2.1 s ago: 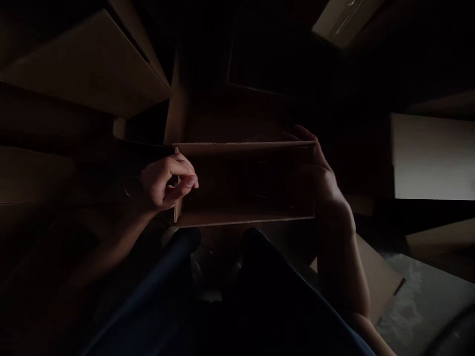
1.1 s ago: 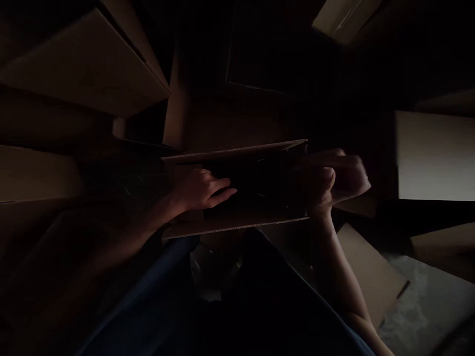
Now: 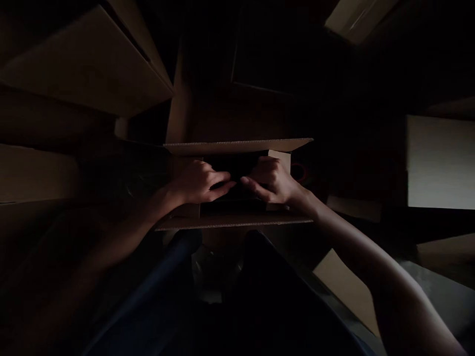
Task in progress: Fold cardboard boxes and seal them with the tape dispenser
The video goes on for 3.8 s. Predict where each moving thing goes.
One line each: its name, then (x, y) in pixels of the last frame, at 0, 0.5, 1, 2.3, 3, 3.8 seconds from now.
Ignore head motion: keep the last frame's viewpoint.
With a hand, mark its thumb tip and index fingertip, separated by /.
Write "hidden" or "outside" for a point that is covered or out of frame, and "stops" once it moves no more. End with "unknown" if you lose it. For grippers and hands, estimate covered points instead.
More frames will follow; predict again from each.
narrow brown cardboard box: (234, 186) (232, 194) (232, 198) stops
left hand: (234, 182)/(220, 187) (226, 189)/(219, 189) (222, 190)/(218, 192) (229, 189)/(222, 191) stops
right hand: (242, 182)/(248, 194) (230, 193)/(237, 203) (232, 197)/(236, 199) (233, 257)/(227, 231) (229, 231)/(229, 238) (225, 224)/(227, 233)

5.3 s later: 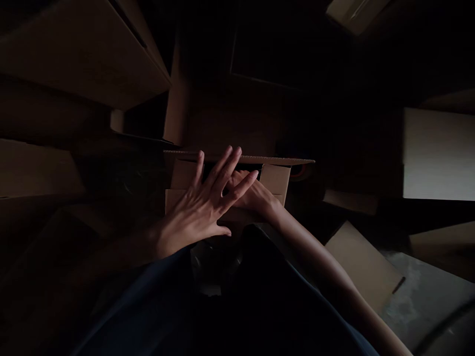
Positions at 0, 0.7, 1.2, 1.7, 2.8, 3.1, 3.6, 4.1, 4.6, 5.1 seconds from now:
left hand: (237, 226)/(262, 170) (227, 217)/(258, 174) (229, 217)/(255, 179) (226, 212)/(238, 176) (229, 212)/(233, 195) (224, 182)/(234, 185) (232, 172)/(231, 164) (238, 173)/(232, 160) (243, 175)/(230, 158) (242, 173)/(234, 158)
right hand: (216, 195)/(218, 188) (218, 189)/(219, 188) (213, 197)/(212, 196) (219, 198)/(219, 202) (229, 171)/(232, 151) (232, 169)/(229, 151) (234, 173)/(224, 160) (252, 158)/(249, 153) (247, 161)/(244, 163) (248, 160)/(246, 162)

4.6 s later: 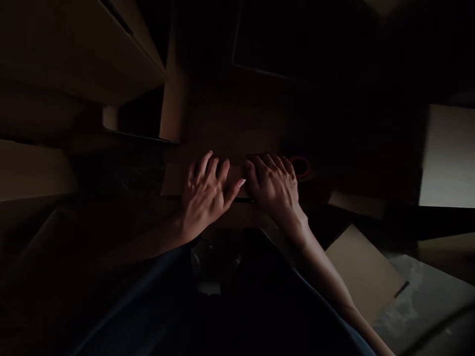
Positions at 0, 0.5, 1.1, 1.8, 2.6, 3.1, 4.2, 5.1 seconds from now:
left hand: (243, 180)/(230, 160) (242, 177)/(234, 159) (240, 178)/(246, 160) (229, 169)/(235, 145) (209, 152)/(219, 144) (156, 137)/(169, 138) (181, 155)/(188, 149) (240, 222)/(236, 167)
right hand: (248, 163)/(245, 164) (249, 163)/(248, 163) (249, 164)/(248, 157) (250, 167)/(251, 156) (241, 169)/(250, 143) (234, 171)/(248, 146) (238, 169)/(245, 150) (244, 164)/(241, 151)

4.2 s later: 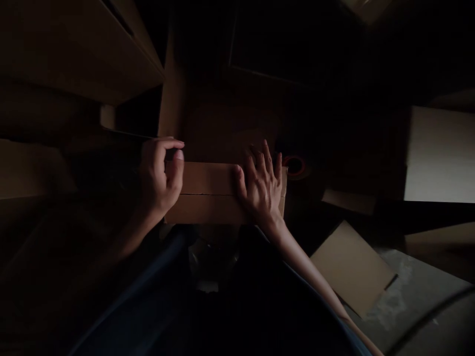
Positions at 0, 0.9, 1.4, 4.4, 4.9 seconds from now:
orange and blue tape dispenser: (296, 166) (296, 166) (296, 166) (259, 219) (237, 224)
left hand: (180, 153)/(187, 147) (238, 219)/(233, 165) (240, 223)/(235, 164) (214, 158)/(225, 150) (169, 194)/(184, 216)
right hand: (236, 167)/(243, 148) (242, 162)/(239, 150) (238, 153)/(237, 145) (254, 201)/(253, 195) (248, 207)/(241, 193)

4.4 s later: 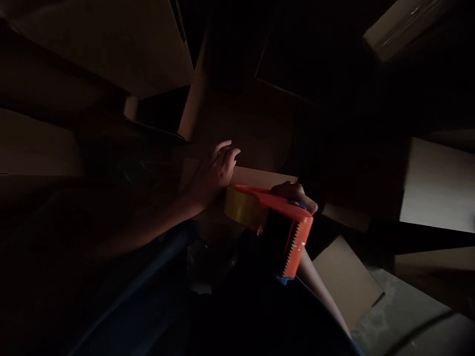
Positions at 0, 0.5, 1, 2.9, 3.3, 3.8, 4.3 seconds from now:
orange and blue tape dispenser: (273, 222) (254, 224) (253, 223) (266, 221) stops
left hand: (230, 159)/(241, 154) (209, 186)/(207, 210) (241, 222)/(205, 234) (154, 201)/(125, 198) (178, 192)/(148, 189) (178, 188)/(157, 185) (182, 189)/(161, 185)
right hand: (269, 205)/(266, 199) (264, 210)/(260, 195) (258, 219)/(261, 188) (269, 216)/(277, 184) (269, 214)/(278, 185) (273, 217)/(282, 183) (280, 220)/(284, 181)

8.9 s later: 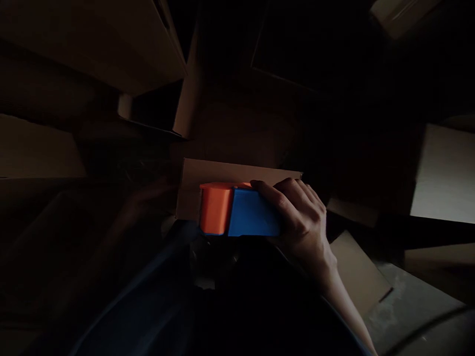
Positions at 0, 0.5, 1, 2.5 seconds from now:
right hand: (252, 216)/(253, 184) (253, 214)/(253, 184) (251, 226)/(252, 183) (251, 227)/(253, 184)

